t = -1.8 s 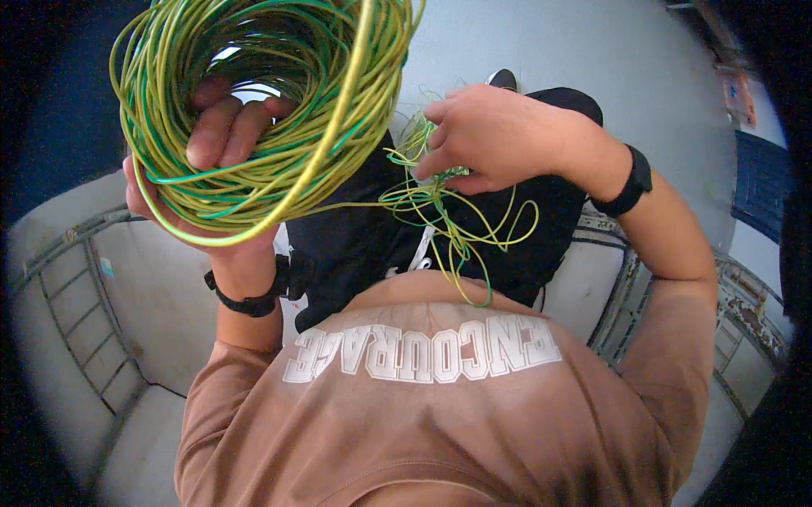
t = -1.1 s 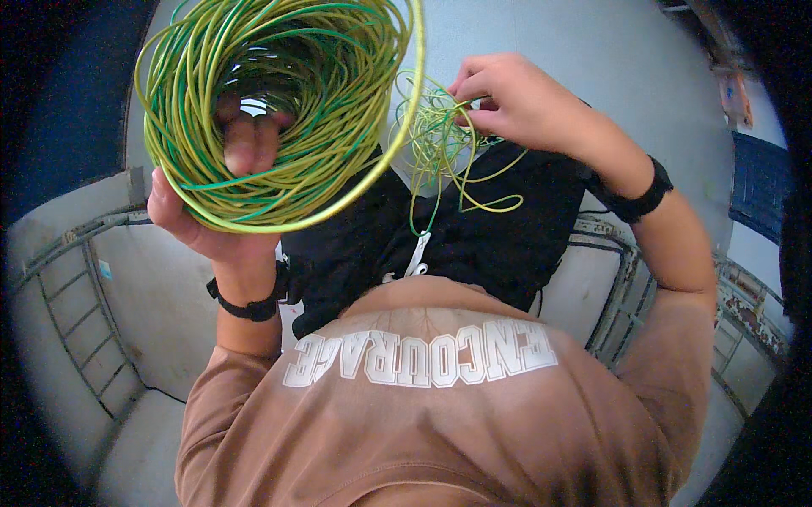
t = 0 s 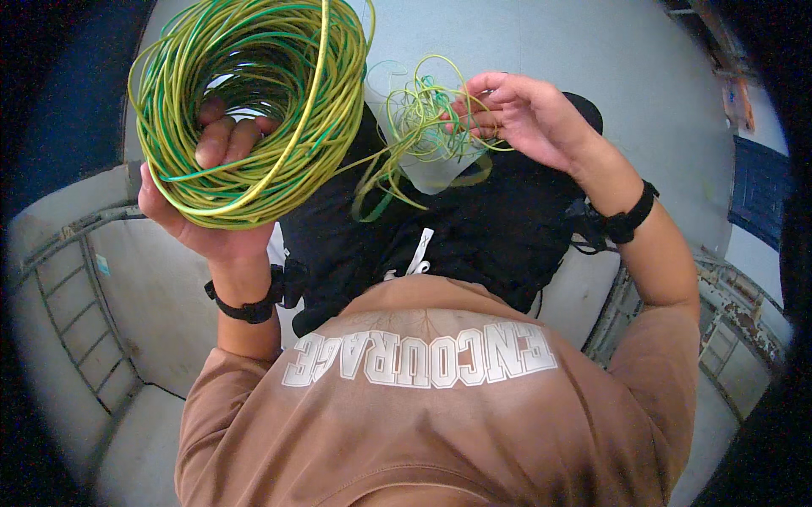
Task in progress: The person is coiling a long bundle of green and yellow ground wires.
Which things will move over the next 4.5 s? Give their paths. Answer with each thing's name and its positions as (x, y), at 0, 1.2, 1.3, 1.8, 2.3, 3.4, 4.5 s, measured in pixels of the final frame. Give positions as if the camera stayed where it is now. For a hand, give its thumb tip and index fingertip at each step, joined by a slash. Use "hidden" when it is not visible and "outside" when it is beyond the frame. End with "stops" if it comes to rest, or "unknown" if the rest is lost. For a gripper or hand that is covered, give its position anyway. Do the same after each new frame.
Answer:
large coil of green and yellow wire: (250, 108) (231, 141) (232, 150) (181, 156) (184, 168) (188, 167) (193, 163)
loose tangle of green and yellow wire: (425, 124) (415, 99) (417, 103) (396, 153) (396, 176) (402, 159) (403, 159)
left hand: (135, 179)/(208, 104) (118, 227)/(149, 173) (110, 236)/(142, 181) (87, 262)/(117, 178) (88, 268)/(119, 177) (87, 270)/(119, 174) (92, 271)/(125, 171)
right hand: (488, 99)/(461, 99) (426, 113)/(424, 97) (427, 104)/(433, 73) (434, 154)/(431, 140) (439, 189)/(436, 176) (430, 154)/(433, 153) (438, 166)/(434, 148)

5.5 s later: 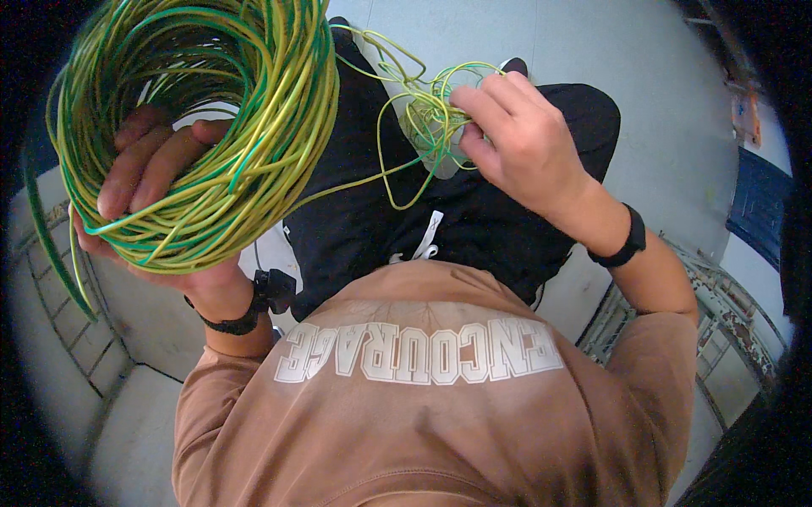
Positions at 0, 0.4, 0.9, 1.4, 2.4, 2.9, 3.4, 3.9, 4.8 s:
large coil of green and yellow wire: (197, 127) (197, 130) (206, 128) (214, 132) (217, 108) (256, 103) (286, 86) (283, 76) (373, 71)
loose tangle of green and yellow wire: (429, 114) (433, 112) (437, 132) (437, 158) (523, 102) (551, 107) (570, 89) (568, 85) (490, 91)
left hand: (69, 245)/(115, 131) (70, 242)/(116, 134) (79, 236)/(122, 135) (87, 221)/(135, 128) (102, 195)/(149, 117) (140, 159)/(204, 90) (176, 123)/(233, 66) (276, 79)/(287, 50) (455, 153)/(422, 94)
right hand: (476, 131)/(467, 102) (478, 115)/(472, 103) (479, 134)/(475, 129) (501, 204)/(469, 189) (591, 155)/(396, 89) (525, 162)/(432, 26) (545, 203)/(437, 12) (589, 297)/outside (400, 120)/(422, 64)

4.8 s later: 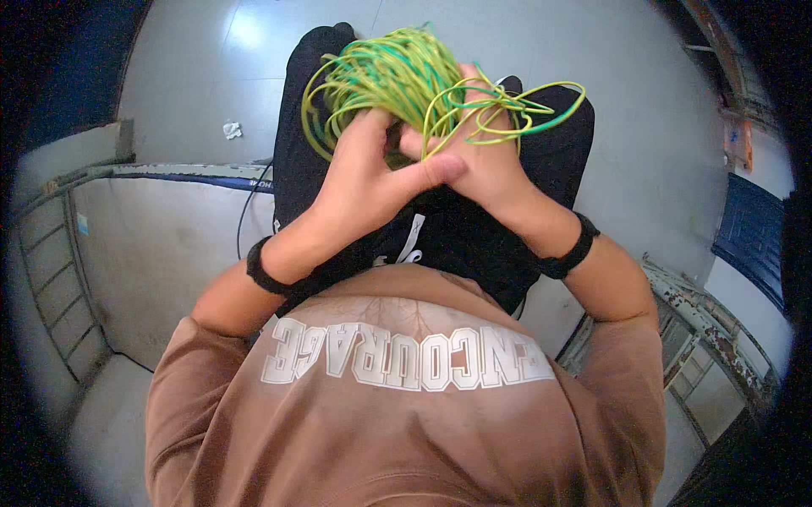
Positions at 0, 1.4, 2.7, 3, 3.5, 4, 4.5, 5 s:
large coil of green and yellow wire: (384, 86) (447, 90) (418, 70) (380, 55) (338, 157) (189, 78) (196, 73) (214, 59)
loose tangle of green and yellow wire: (492, 114) (602, 103) hidden (513, 135) (496, 99) (463, 139) (469, 144) (508, 129)
left hand: (456, 170)/(428, 112) (289, 3)/(267, 69) (313, 40)/(387, 14) (159, 49)/(227, 20) (230, 225)/(316, 152) (84, 225)/(105, 142) (81, 210)/(106, 133) (91, 204)/(127, 97)
right hand: (405, 136)/(430, 84) (530, 124)/(489, 85) (414, 172)/(532, 40) (421, 207)/(416, 203) (513, 132)/(529, 123) (500, 157)/(504, 121) (508, 167)/(504, 151) (558, 119)/(555, 107)

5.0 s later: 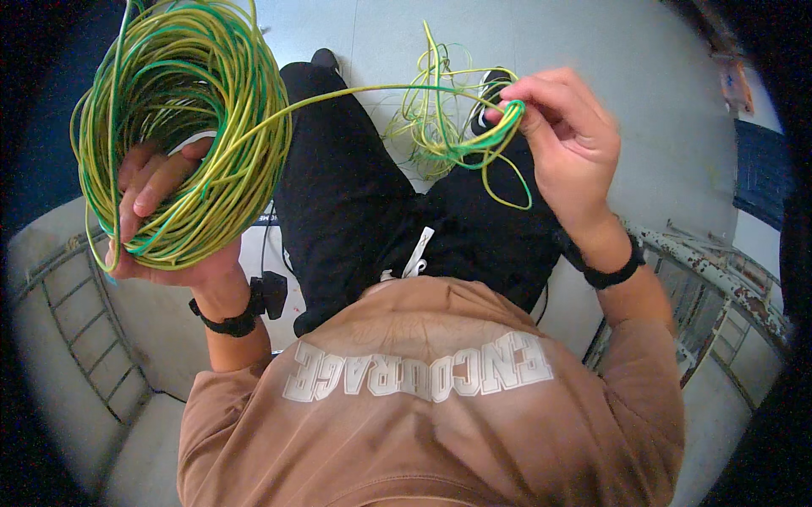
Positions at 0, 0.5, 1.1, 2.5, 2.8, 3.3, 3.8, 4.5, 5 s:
large coil of green and yellow wire: (183, 134) (212, 132) (265, 134) (355, 127) (384, 114) (376, 132) (434, 204) (559, 62) (621, 68)
loose tangle of green and yellow wire: (467, 127) (530, 129) (603, 209) (488, 217) (488, 198) (477, 250) (450, 268) (420, 167) (455, 211)
left hand: (111, 270)/(121, 179) (126, 262)/(149, 173) (171, 242)/(215, 155) (352, 160)/(406, 132) (415, 218)/(407, 167) (453, 236)/(476, 210) (400, 235)/(396, 221) (383, 194)/(376, 178) (394, 223)/(378, 217)
right hand: (517, 103)/(508, 92) (575, 101)/(565, 111) (578, 236)/(521, 155) (375, 191)/(398, 85) (400, 150)/(426, 93) (407, 231)/(379, 203) (451, 239)/(441, 197) (602, 82)/(590, 58) (683, 110)/(660, 74)

